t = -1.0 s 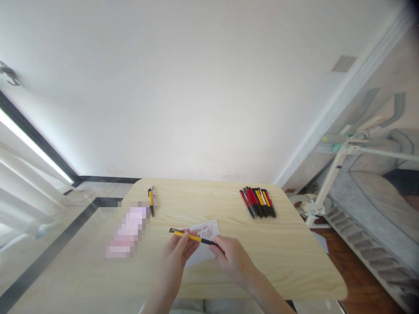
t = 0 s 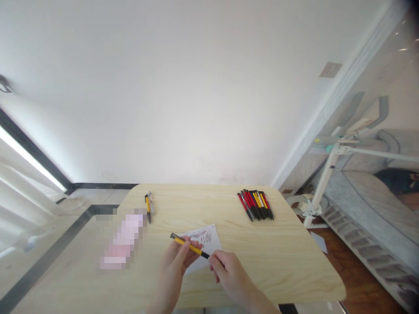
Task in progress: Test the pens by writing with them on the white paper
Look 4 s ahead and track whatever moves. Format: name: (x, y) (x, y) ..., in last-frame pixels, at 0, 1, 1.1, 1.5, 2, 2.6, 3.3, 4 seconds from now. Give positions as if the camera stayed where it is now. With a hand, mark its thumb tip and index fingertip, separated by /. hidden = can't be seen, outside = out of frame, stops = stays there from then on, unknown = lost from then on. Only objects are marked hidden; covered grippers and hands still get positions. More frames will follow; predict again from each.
yellow and black pen: (192, 248) (170, 263) (179, 267) (211, 240) (229, 238) (214, 253) (235, 205) (242, 209)
gray and white pen: (152, 202) (152, 202) (152, 202) (152, 202) (152, 202) (152, 202) (148, 207) (170, 199)
left hand: (189, 243)/(191, 241) (158, 236)/(166, 245) (168, 236)/(177, 245) (186, 243)/(191, 232) (194, 258)/(195, 239) (206, 243)/(204, 225) (154, 199)/(149, 205) (171, 198)/(169, 209)
right hand: (211, 258)/(212, 272) (213, 266)/(208, 263) (203, 276)/(199, 269) (205, 254)/(208, 256) (216, 231)/(221, 241) (202, 246)/(203, 252) (236, 206)/(236, 199) (212, 212)/(212, 218)

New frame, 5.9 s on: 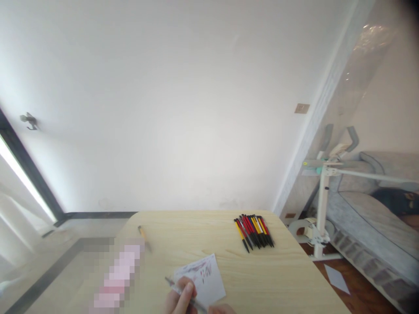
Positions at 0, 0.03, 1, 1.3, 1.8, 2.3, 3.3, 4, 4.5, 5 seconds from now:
gray and white pen: hidden hidden (185, 295) (187, 297) (188, 292) (187, 289) (190, 283) (193, 280) (191, 282) (187, 281)

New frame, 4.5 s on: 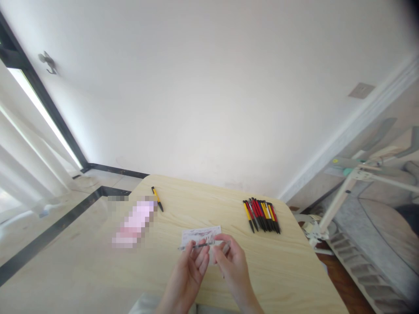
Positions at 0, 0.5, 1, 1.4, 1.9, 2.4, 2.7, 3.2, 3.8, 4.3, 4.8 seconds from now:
gray and white pen: (202, 245) (198, 244) (194, 245) (192, 240) (193, 242) (198, 244) (197, 247) (195, 247) (197, 248) (194, 247) (202, 247)
right hand: (216, 245)/(217, 241) (215, 244)/(215, 244) (223, 238)/(220, 238) (239, 233)/(238, 238) (236, 237)/(234, 240) (219, 246)/(217, 243) (213, 252)/(211, 247) (218, 248)/(215, 244) (212, 255)/(211, 248) (220, 253)/(219, 242) (225, 249)/(222, 244)

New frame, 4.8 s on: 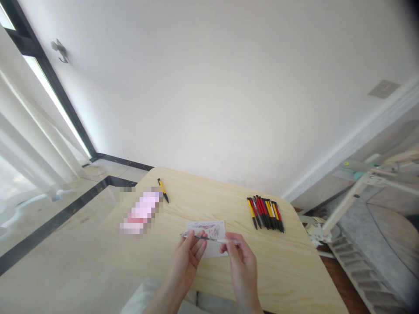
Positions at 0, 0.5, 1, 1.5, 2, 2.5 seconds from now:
gray and white pen: (207, 239) (208, 240) (200, 242) (197, 242) (197, 242) (201, 243)
right hand: (230, 242)/(226, 237) (228, 244)/(226, 236) (213, 249)/(210, 245) (211, 250)/(208, 244) (211, 254)/(210, 248) (212, 253)/(211, 249)

